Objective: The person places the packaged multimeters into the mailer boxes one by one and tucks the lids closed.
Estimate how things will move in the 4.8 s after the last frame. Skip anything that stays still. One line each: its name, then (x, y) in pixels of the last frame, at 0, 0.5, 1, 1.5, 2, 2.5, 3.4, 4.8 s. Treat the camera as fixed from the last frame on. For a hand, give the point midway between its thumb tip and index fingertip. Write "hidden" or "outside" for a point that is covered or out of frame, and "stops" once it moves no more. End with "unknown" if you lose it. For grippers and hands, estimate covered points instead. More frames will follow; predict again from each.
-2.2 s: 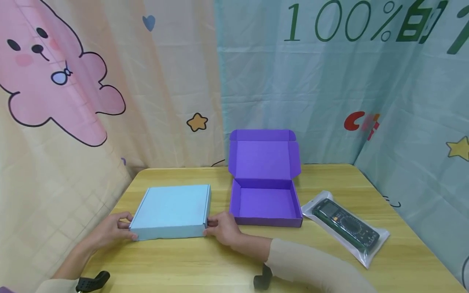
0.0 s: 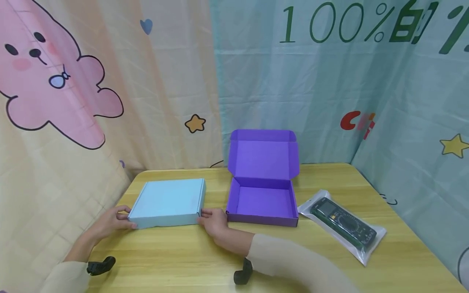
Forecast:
left hand: (131, 223) (130, 218) (130, 205) (135, 176) (151, 157) (172, 154) (213, 166) (229, 198)
right hand: (196, 216) (195, 213) (194, 208) (204, 190) (222, 180) (247, 171) (291, 177) (328, 214)

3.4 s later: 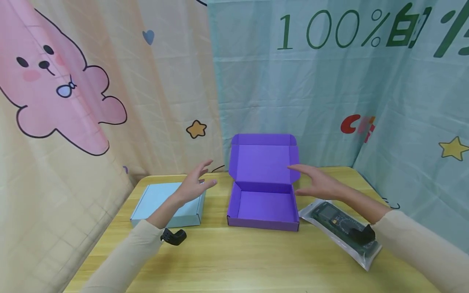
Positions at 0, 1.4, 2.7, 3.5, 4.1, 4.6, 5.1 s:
multimeter in plastic bag: (343, 229) (343, 228) (343, 222) (331, 197) (304, 186) (285, 188) (271, 196)
left hand: (213, 171) (229, 202) (230, 206) stops
right hand: (290, 180) (329, 218) (331, 214) (316, 191) (291, 183) (272, 185) (258, 193)

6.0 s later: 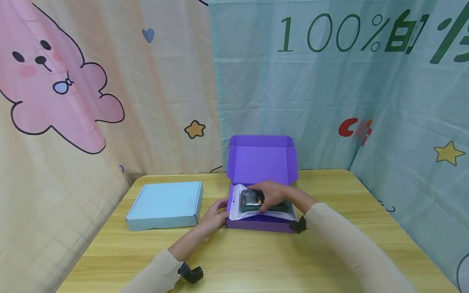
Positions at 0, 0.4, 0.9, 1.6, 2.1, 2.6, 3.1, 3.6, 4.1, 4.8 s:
left hand: (228, 207) (228, 207) (228, 207) (228, 208) (225, 195) (222, 169) (220, 158) (222, 154) (231, 164) (233, 165)
right hand: (251, 201) (249, 202) (246, 206) (248, 203) (253, 192) (266, 175) (281, 156) (297, 152) (291, 160) (284, 160)

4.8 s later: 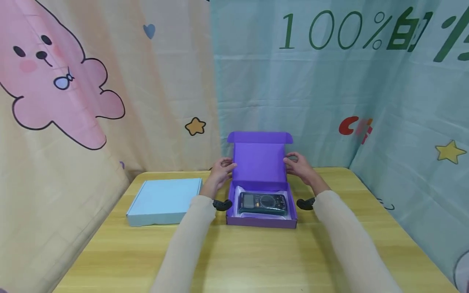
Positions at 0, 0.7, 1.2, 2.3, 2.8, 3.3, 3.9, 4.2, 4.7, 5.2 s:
purple mailer box: (260, 188) (261, 187) (262, 187) (263, 190) (264, 195) (264, 200) (263, 203) stops
left hand: (233, 163) (234, 163) (234, 166) (234, 173) (234, 181) (233, 185) (232, 187) (230, 188) (229, 185) (231, 192)
right hand: (284, 158) (285, 156) (286, 159) (290, 168) (292, 179) (291, 186) (291, 191) (291, 193) stops

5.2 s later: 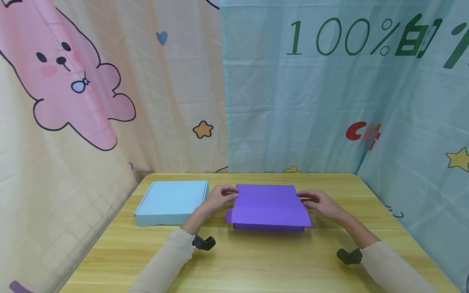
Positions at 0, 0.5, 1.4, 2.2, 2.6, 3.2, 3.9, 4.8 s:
left hand: (237, 194) (237, 197) (237, 199) (238, 200) (237, 197) (236, 198) (230, 221) (232, 228)
right hand: (299, 199) (296, 202) (296, 204) (295, 207) (286, 213) (281, 222) stops

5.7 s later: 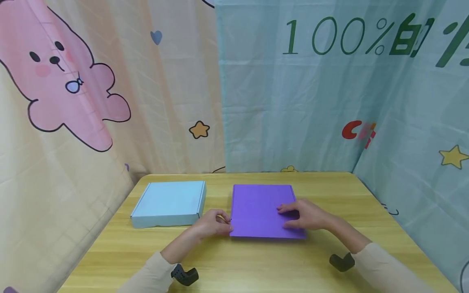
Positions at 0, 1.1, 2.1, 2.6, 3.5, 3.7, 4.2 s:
left hand: (229, 228) (242, 220) (242, 222) (242, 221) (232, 219) stops
right hand: (279, 221) (299, 221) (299, 233) (300, 234) (299, 228) stops

